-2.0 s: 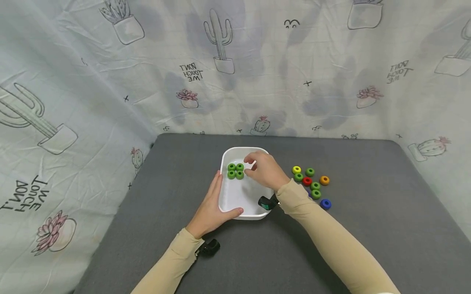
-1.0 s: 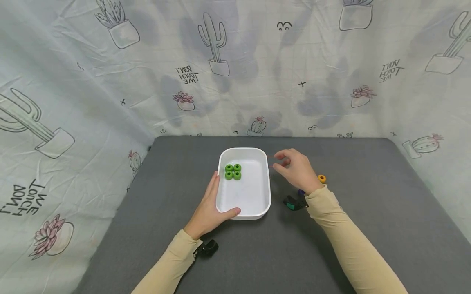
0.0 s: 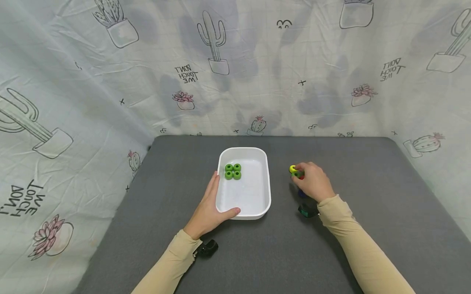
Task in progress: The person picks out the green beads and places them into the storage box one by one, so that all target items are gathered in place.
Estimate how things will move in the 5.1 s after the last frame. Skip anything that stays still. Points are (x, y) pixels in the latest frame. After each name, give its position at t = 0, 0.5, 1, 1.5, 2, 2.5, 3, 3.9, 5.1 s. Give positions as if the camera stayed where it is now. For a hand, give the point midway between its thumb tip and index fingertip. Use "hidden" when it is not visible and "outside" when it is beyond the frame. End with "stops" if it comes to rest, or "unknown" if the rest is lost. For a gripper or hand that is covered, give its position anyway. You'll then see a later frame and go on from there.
green bead: (298, 175) (295, 177) (287, 184) (284, 181) (278, 175) (263, 173) (247, 172) (229, 179) (227, 183)
right hand: (293, 174) (289, 177) (283, 185) (282, 182) (274, 176) (259, 176) (244, 174) (225, 183) (233, 176)

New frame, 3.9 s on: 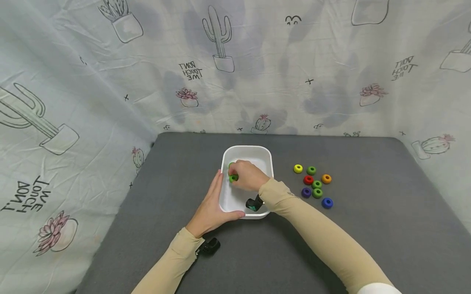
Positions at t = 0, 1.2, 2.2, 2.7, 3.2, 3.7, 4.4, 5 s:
green bead: (311, 170) (311, 170) (311, 170) (311, 170) (311, 170) (311, 171) (312, 169) (299, 164)
right hand: (229, 181) (237, 175) (274, 171) (298, 166) (309, 167) (308, 169) (309, 168) (296, 164)

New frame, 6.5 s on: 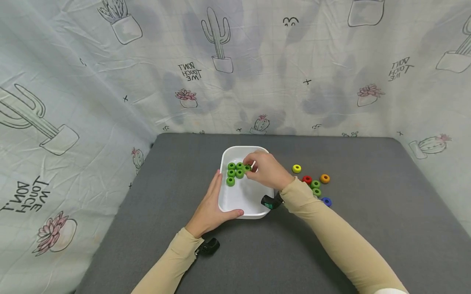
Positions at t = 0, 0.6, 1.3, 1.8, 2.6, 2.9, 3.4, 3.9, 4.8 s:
green bead: (247, 168) (241, 173) (239, 180) stops
right hand: (243, 171) (237, 175) (235, 182) (237, 184) (240, 177) (246, 179) (266, 183) (294, 188) (311, 196)

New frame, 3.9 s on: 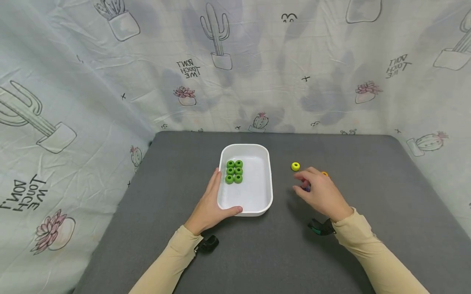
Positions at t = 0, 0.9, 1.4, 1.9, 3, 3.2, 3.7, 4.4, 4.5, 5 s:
green bead: (314, 190) (314, 190) (314, 192) (315, 193) (293, 191) (288, 190) (270, 187) (252, 177) (250, 176) (236, 175)
right hand: (293, 185) (310, 193) (310, 195) (311, 196) (290, 194) (284, 193) (268, 191) (250, 181) (247, 179) (233, 179)

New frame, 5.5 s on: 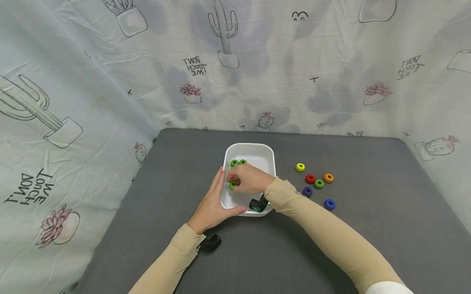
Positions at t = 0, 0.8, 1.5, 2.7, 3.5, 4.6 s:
right hand: (229, 186) (228, 187) (236, 177) (283, 175) (311, 177) (316, 186)

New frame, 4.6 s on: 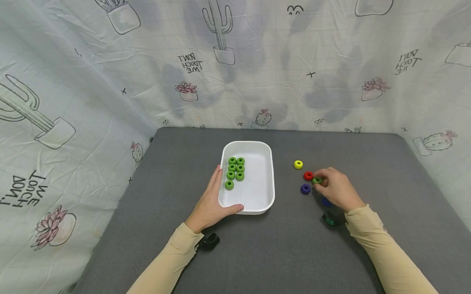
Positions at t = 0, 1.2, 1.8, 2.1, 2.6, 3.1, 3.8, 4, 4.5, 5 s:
green bead: (317, 180) (306, 176) (288, 176) (278, 175) (262, 176) (250, 175) (240, 178) (238, 182) stops
right hand: (314, 183) (302, 179) (284, 179) (274, 178) (260, 180) (246, 178) (235, 182) stops

